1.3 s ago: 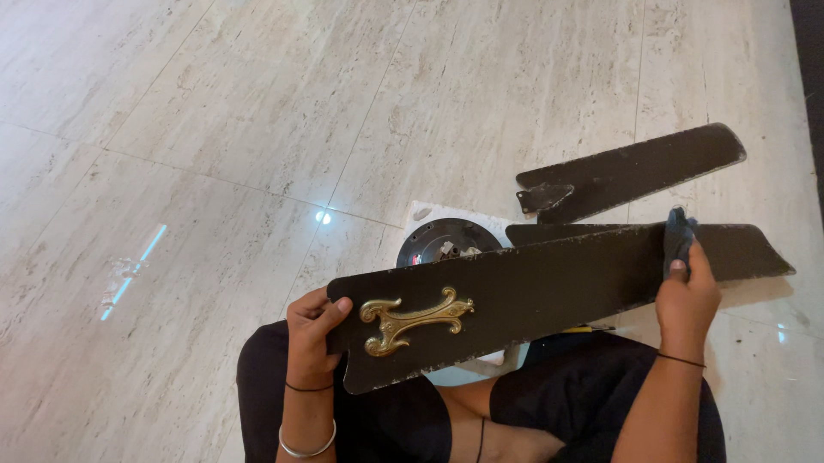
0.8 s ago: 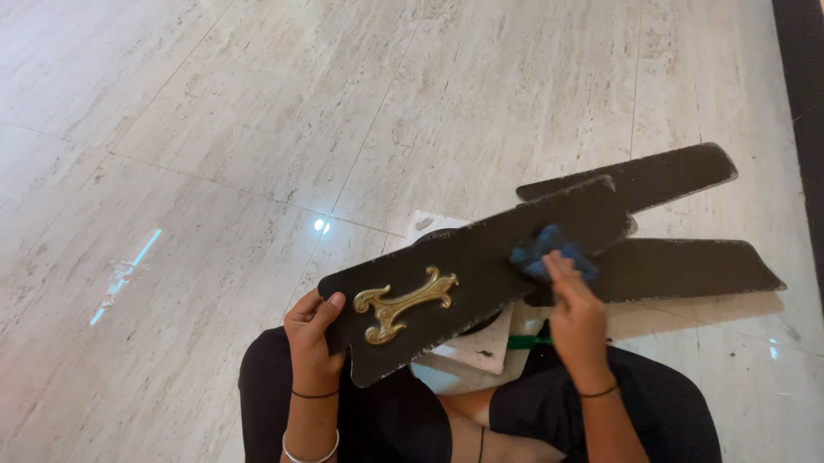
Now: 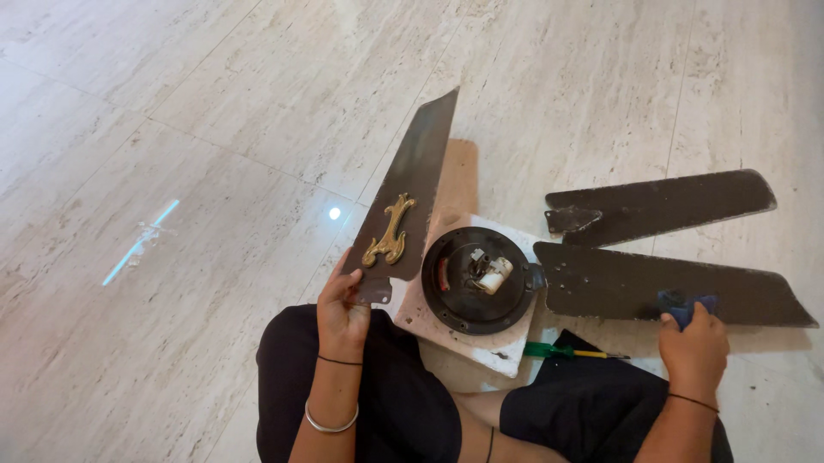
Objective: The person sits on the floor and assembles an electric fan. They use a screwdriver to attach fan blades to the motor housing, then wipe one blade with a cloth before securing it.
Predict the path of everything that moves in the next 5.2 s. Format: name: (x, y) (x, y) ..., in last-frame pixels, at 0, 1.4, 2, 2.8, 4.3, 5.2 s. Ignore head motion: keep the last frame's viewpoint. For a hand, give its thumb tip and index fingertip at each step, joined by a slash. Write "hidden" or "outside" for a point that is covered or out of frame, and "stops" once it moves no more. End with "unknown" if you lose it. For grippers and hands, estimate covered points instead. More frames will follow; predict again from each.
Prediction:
dark fan blade with gold ornament: (409, 193) (230, 231) (277, 246) (269, 277) (262, 291) (252, 311)
blue checked cloth: (686, 306) (674, 362) stops
round black fan motor with one blade attached: (478, 279) (478, 279) (478, 279) (475, 277) (477, 283) (476, 252)
white foam block: (471, 302) (471, 302) (471, 302) (471, 302) (471, 302) (469, 274)
left hand: (355, 275)/(356, 248) (352, 360)/(386, 247) (355, 275)/(359, 264) (337, 266)/(341, 265) (370, 267)/(372, 260) (384, 279)/(380, 268)
right hand: (666, 315)/(699, 305) (464, 343)/(448, 323) (574, 263)/(596, 246) (551, 311)/(547, 283) (474, 332)/(468, 299) (469, 292)/(474, 269)

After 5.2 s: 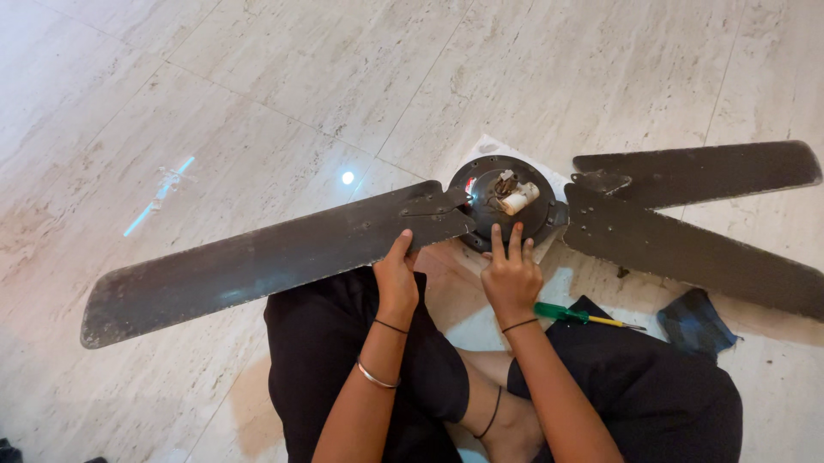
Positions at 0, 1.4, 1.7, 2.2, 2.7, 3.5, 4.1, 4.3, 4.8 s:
dark fan blade with gold ornament: (273, 260) (322, 251) (340, 255) (356, 255) (359, 253) (343, 265) (350, 252) (351, 247) (349, 254)
round black fan motor with one blade attached: (501, 203) (505, 177) (504, 181) stops
white foam block: (497, 219) (507, 194) stops
left hand: (405, 233)/(400, 223) (409, 232)/(408, 229) (408, 243)/(407, 239) (411, 245)/(415, 246) (420, 256)/(424, 260) (440, 212)/(435, 192) (461, 219)/(455, 195) (461, 217)/(455, 193) (436, 266)/(440, 281)
right hand: (490, 250)/(496, 227) (481, 223)/(498, 192) (495, 239)/(509, 204) (608, 282)/(623, 273) (586, 279)/(615, 263) (464, 268)/(460, 257) (461, 250)/(446, 256) (457, 245)/(444, 247) (462, 236)/(453, 243)

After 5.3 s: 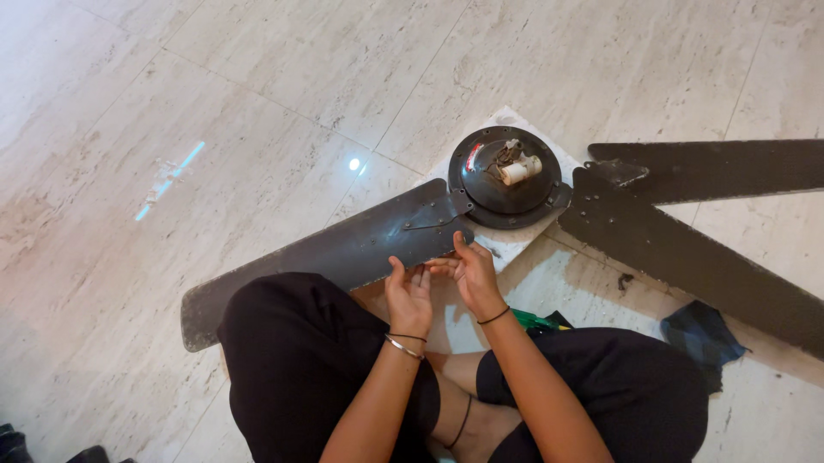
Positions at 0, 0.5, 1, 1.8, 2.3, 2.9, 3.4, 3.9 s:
dark fan blade with gold ornament: (332, 255) (318, 254) (305, 249) (287, 247) (284, 256) (298, 314) (301, 297) (293, 300)
left hand: (391, 258)/(403, 251) (398, 259)/(408, 258) (407, 253)/(418, 252) (457, 365)/(441, 352) (447, 310)/(432, 279) (390, 276)/(416, 278) (399, 265)/(420, 265) (396, 268)/(410, 267)
right hand: (460, 232)/(444, 243) (455, 231)/(445, 240) (460, 219)/(450, 223) (478, 224)/(467, 229) (475, 233)/(462, 233) (466, 233)/(450, 239) (464, 231)/(455, 250) (513, 243)/(517, 247)

